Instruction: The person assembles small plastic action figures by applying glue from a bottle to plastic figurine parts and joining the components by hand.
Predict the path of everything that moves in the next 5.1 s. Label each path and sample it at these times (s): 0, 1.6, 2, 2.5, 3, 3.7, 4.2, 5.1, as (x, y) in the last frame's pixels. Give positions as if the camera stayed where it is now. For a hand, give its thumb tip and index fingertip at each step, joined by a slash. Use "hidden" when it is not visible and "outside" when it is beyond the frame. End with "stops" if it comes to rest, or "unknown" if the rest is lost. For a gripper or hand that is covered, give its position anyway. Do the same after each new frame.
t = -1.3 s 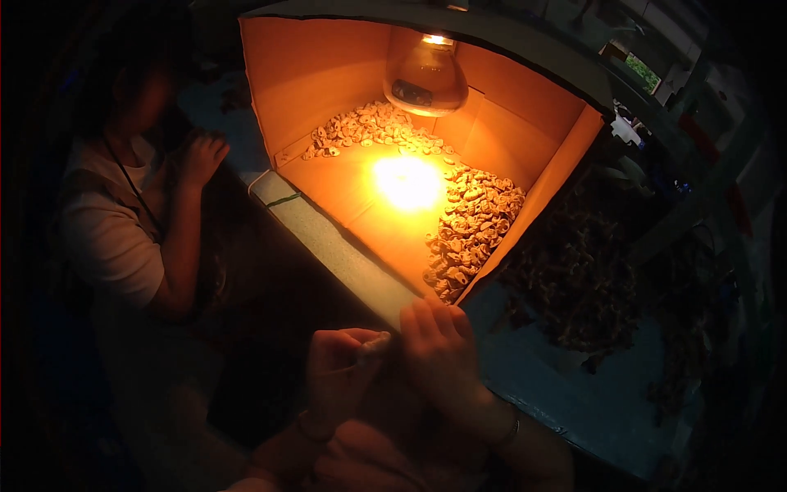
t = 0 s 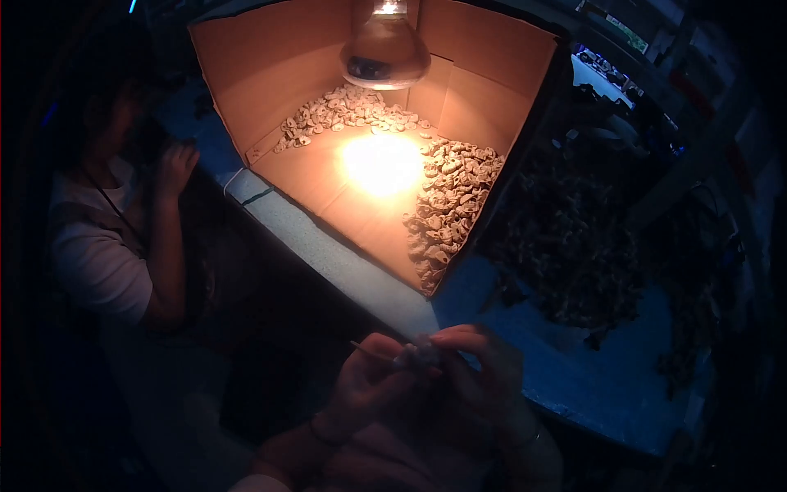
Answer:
brown and cream action figure with sword: (411, 358) (463, 373) (468, 370) (517, 402) (514, 390) (514, 397) (506, 416) (511, 406)
small beige figurine collar piece: (424, 344) (468, 356) (470, 351) (504, 380) (504, 370) (516, 375) (507, 394) (510, 385)
left hand: (409, 378)/(404, 352) (458, 383)/(438, 372) (470, 383)/(450, 365) (488, 386)/(502, 371) (512, 417)/(503, 362) (504, 429)/(511, 362) (489, 437)/(511, 398) (498, 438)/(515, 370)
right hand: (439, 352)/(438, 335) (479, 383)/(488, 364) (466, 386)/(488, 358) (491, 443)/(515, 371) (491, 429)/(506, 363) (486, 417)/(532, 371) (493, 424)/(531, 401) (481, 434)/(512, 376)

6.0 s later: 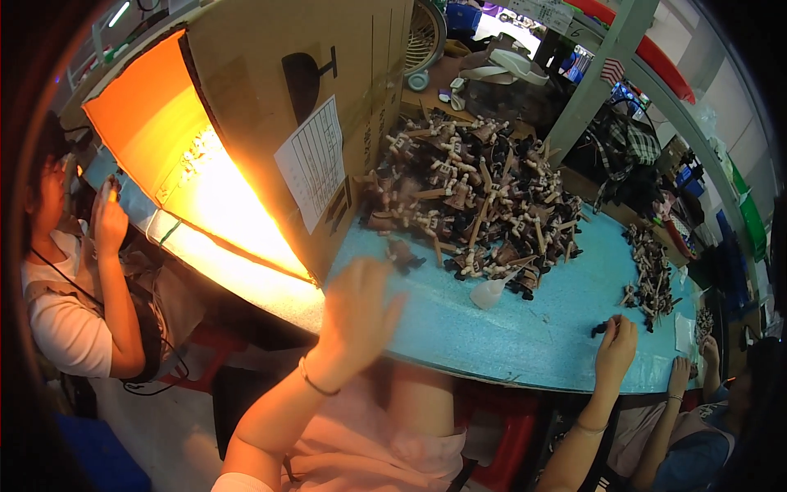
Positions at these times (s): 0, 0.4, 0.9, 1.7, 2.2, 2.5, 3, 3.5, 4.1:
brown and cream action figure with sword: (603, 328) (616, 318) stops
brown and cream action figure with sword: (402, 256) (403, 252) (409, 304) (372, 339) (371, 354) (372, 357) stops
white glue bottle with long nozzle: (488, 293) (488, 293) (454, 309) (478, 345) (509, 438) (499, 430) (494, 433) (506, 439) (501, 435)
left hand: (409, 304)/(394, 277) (409, 261)/(383, 253) (393, 312)/(390, 301) (359, 344)/(362, 315) (364, 354)/(340, 359) (362, 353)/(339, 358) (359, 353)/(340, 358) (362, 355)/(341, 352) (366, 375)/(342, 356)
right hand: (609, 320)/(612, 314) (497, 307)/(516, 286) (445, 318)/(444, 291) (459, 364)/(470, 339) (485, 473)/(526, 415) (460, 471)/(510, 415) (457, 471)/(500, 419) (479, 478)/(518, 421) (474, 478)/(513, 418)

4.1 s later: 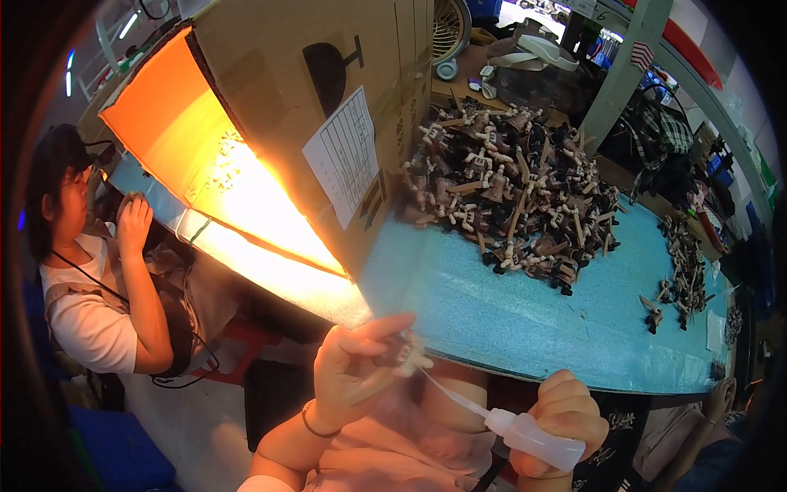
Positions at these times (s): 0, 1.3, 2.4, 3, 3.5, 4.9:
brown and cream action figure with sword: (405, 355) (403, 364) (304, 335) (248, 340) (258, 334) (387, 370)
white glue bottle with long nozzle: (536, 439) (544, 432) (520, 283) stops
left hand: (403, 372)/(379, 352) (397, 381)/(376, 360) (313, 352)/(297, 333) (253, 352)/(239, 338) (261, 346)/(254, 331) (381, 390)/(380, 371)
right hand: (504, 483)/(549, 421) (522, 476)/(558, 412) (467, 331)/(489, 308) (323, 212)/(333, 208) (330, 199)/(338, 197) (414, 368)/(404, 356)

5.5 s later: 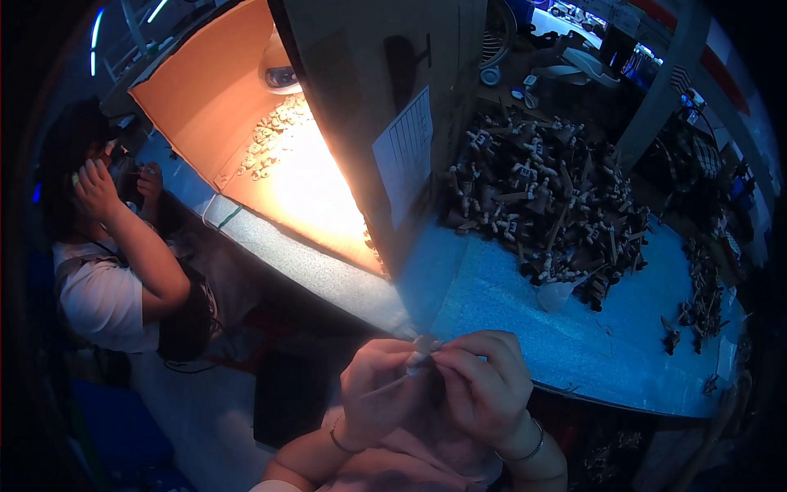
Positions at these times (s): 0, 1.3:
brown and cream action figure with sword: (419, 360) (471, 390)
small beige figurine collar piece: (427, 343) (458, 365)
left hand: (427, 372)/(403, 360) (444, 370)/(451, 347)
right hand: (443, 363)/(443, 354) (455, 430)/(473, 353)

